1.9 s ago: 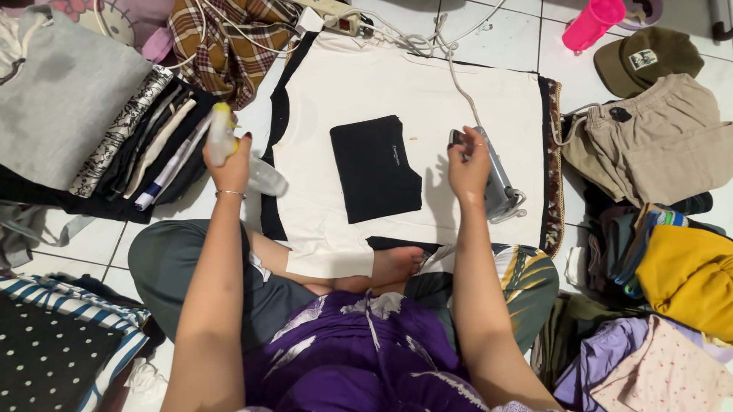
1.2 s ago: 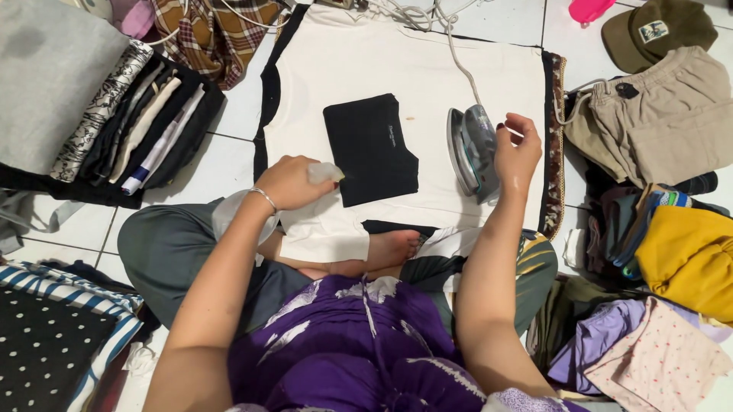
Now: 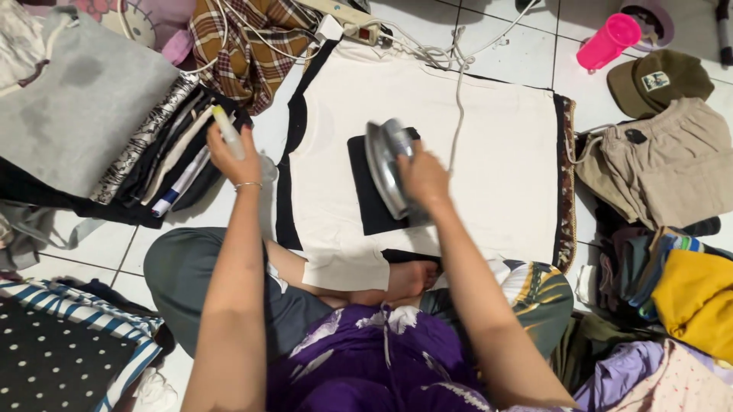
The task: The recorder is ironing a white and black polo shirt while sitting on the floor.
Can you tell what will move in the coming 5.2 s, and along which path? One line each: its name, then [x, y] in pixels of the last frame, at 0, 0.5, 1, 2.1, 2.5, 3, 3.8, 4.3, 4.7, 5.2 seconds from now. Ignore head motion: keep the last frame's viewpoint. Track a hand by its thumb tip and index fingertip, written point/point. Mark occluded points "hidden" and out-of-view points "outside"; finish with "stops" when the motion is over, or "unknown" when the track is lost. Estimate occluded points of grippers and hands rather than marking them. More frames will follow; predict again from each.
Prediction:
gray corded iron: [392, 167] [347, 154] [368, 196] [414, 184] [419, 190] [360, 206] [382, 211] [401, 209] [393, 192] [399, 176]
left hand: [247, 126]/[224, 121] [262, 160]/[203, 157] [357, 213]/[347, 183] [356, 212]/[358, 186] [335, 207]/[333, 192] [301, 197]/[300, 187] [304, 201]/[306, 197] [306, 202]/[308, 198] [326, 202]/[328, 199] [379, 178]/[364, 178]
right hand: [400, 155]/[415, 145] [361, 141]/[377, 135] [388, 186]/[402, 176] [433, 170]/[451, 165] [436, 185]/[448, 174] [373, 197]/[374, 185] [389, 200]/[384, 185] [413, 207]/[407, 202] [397, 180]/[404, 170] [400, 158]/[416, 149]

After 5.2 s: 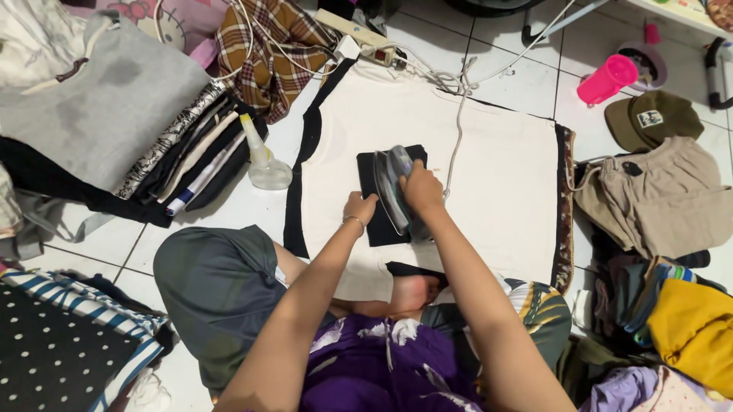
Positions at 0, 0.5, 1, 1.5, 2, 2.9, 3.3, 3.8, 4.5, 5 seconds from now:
clear spray bottle with yellow nozzle: [263, 162] [263, 162] [263, 162] hidden hidden [244, 163] [234, 165] [247, 169] [284, 214] [307, 160]
gray corded iron: [399, 192] [458, 228] [463, 243] [463, 243] [463, 243] [440, 209] [508, 194] [510, 196] [508, 193] [579, 171]
folded black T-shirt with small white lettering: [386, 196] [389, 188] [353, 178] [243, 112] [146, 83] [88, 87] stops
left hand: [377, 194]/[363, 193] [384, 187]/[373, 178] [335, 174]/[341, 172] [94, 144]/[148, 107] [76, 98]/[59, 71] [268, 175]/[217, 166] [251, 157]/[218, 144] [251, 157]/[233, 135] [329, 197]/[321, 197] [348, 135]/[339, 139]
right hand: [400, 176]/[414, 168] [458, 212]/[470, 201] [394, 195]/[390, 189] [274, 136]/[288, 98] [173, 103]/[198, 94] [447, 208]/[455, 194] [511, 189]/[526, 176] [368, 295]/[359, 292] [511, 191]/[526, 185] [580, 192]/[599, 185]

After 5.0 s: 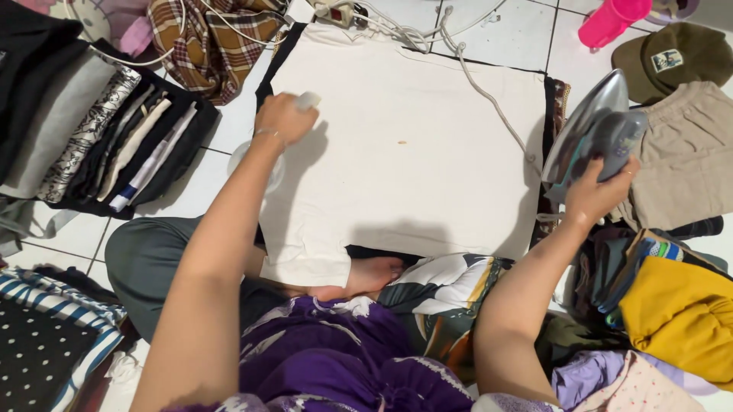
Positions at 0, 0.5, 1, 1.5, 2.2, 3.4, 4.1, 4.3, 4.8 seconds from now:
clear spray bottle with yellow nozzle: [273, 143] [288, 193] [342, 137] [369, 194] [431, 169] [256, 168] [202, 132] [205, 131] [219, 132]
gray corded iron: [596, 137] [619, 136] [671, 138] [667, 152] [694, 175] [619, 145] [412, 160] [391, 152] [292, 109]
left hand: [311, 111]/[304, 116] [344, 186]/[328, 184] [392, 122]/[376, 121] [417, 194]/[398, 192] [485, 171]/[470, 168] [303, 155]/[293, 143] [214, 117]/[202, 113] [211, 112]/[196, 101] [252, 194]/[241, 189]
right hand: [597, 160]/[622, 150] [616, 171]/[651, 156] [658, 187]/[705, 178] [662, 192]/[709, 184] [692, 197]/[730, 198] [626, 182]/[667, 165] [420, 154]/[437, 148] [403, 146]/[418, 138] [305, 102]/[321, 94]

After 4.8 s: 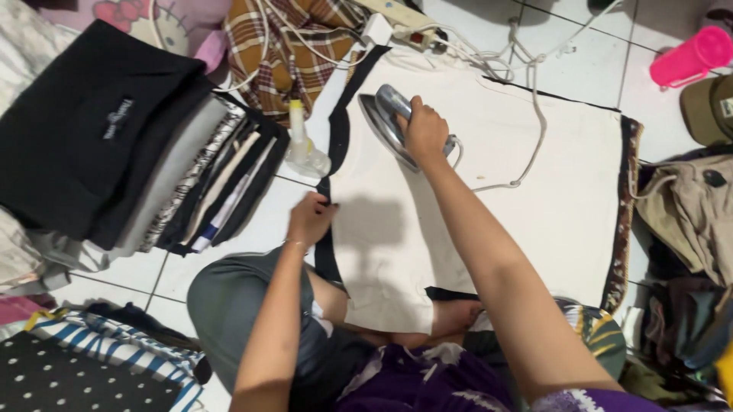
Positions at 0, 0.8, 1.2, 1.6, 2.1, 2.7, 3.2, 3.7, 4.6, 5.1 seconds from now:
gray corded iron: [395, 126] [400, 118] [424, 165] [405, 167] [415, 198] [383, 197] [389, 226] [394, 228] [402, 233] [400, 232]
left hand: [336, 206]/[322, 201] [351, 185]/[341, 187] [345, 183]/[339, 185] [352, 188]/[344, 195] [349, 188]/[344, 192] [357, 236]/[347, 242] [359, 251]/[348, 257] stops
right hand: [396, 116]/[414, 109] [407, 110]/[417, 104] [432, 153]/[437, 148] [412, 158]/[418, 155] [422, 190]/[426, 186] [385, 192]/[389, 184] [397, 226]/[399, 217] [403, 224]/[404, 217] [411, 234]/[410, 225] [408, 233]/[411, 223]

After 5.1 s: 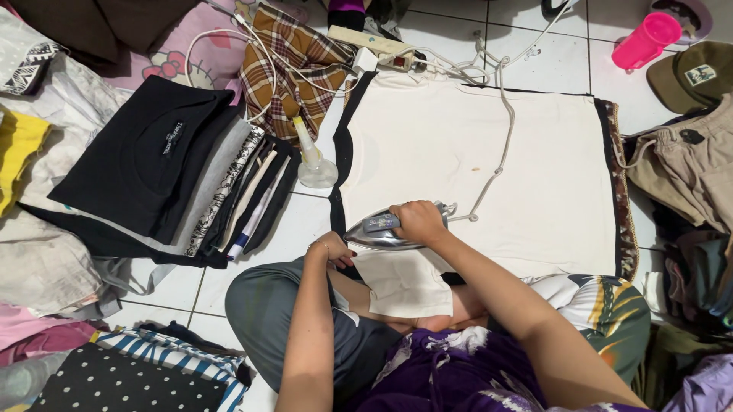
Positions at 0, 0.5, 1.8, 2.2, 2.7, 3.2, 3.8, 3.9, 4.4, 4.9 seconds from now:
gray corded iron: [389, 227] [434, 188] [492, 237] [486, 222] [469, 219] [471, 206] [465, 210] [469, 210] [468, 214] [463, 203]
left hand: [355, 254]/[350, 260] [351, 254]/[340, 253] [404, 276]/[407, 274] [421, 271]/[423, 268] [402, 215]/[405, 207] [424, 139]/[419, 124] [445, 95]/[436, 99] [472, 70]/[457, 67] [446, 209]/[444, 202] [441, 266]/[442, 257]
right hand: [397, 226]/[398, 218] [438, 177]/[441, 175] [506, 227]/[506, 221] [498, 214]/[502, 211] [482, 216]/[483, 211] [475, 194]/[479, 191] [461, 203]/[463, 198] [461, 204]/[460, 195] [463, 207]/[468, 201] [471, 200]/[478, 186]

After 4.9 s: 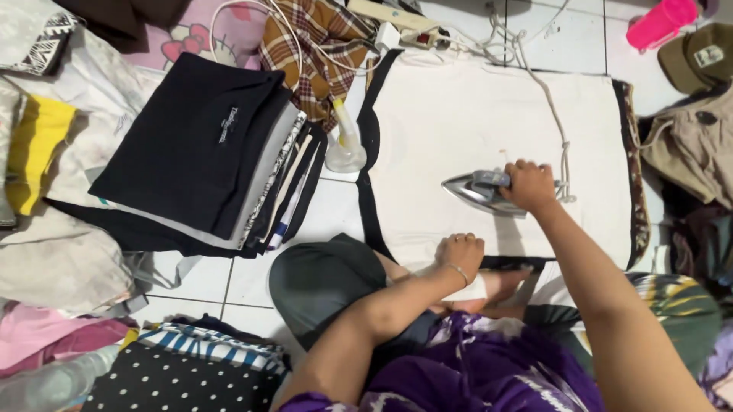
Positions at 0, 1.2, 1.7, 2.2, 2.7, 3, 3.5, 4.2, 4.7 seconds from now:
gray corded iron: [490, 191] [451, 227] [551, 228] [535, 182] [547, 180] [547, 180] [545, 180] [575, 230] [570, 238]
left hand: [474, 257]/[473, 248] [448, 278]/[445, 273] [480, 266]/[479, 244] [492, 251]/[498, 245] [478, 262]/[483, 236] [479, 260]/[484, 240] [488, 262]/[488, 244] [491, 264]/[486, 246] [432, 247]/[439, 242]
right hand: [502, 189]/[508, 174] [464, 228]/[465, 215] [566, 224]/[561, 212] [552, 178]/[558, 156] [580, 246]/[586, 254] [591, 245]/[600, 243] [580, 183]/[587, 161] [591, 233]/[590, 220] [585, 241]/[580, 225]

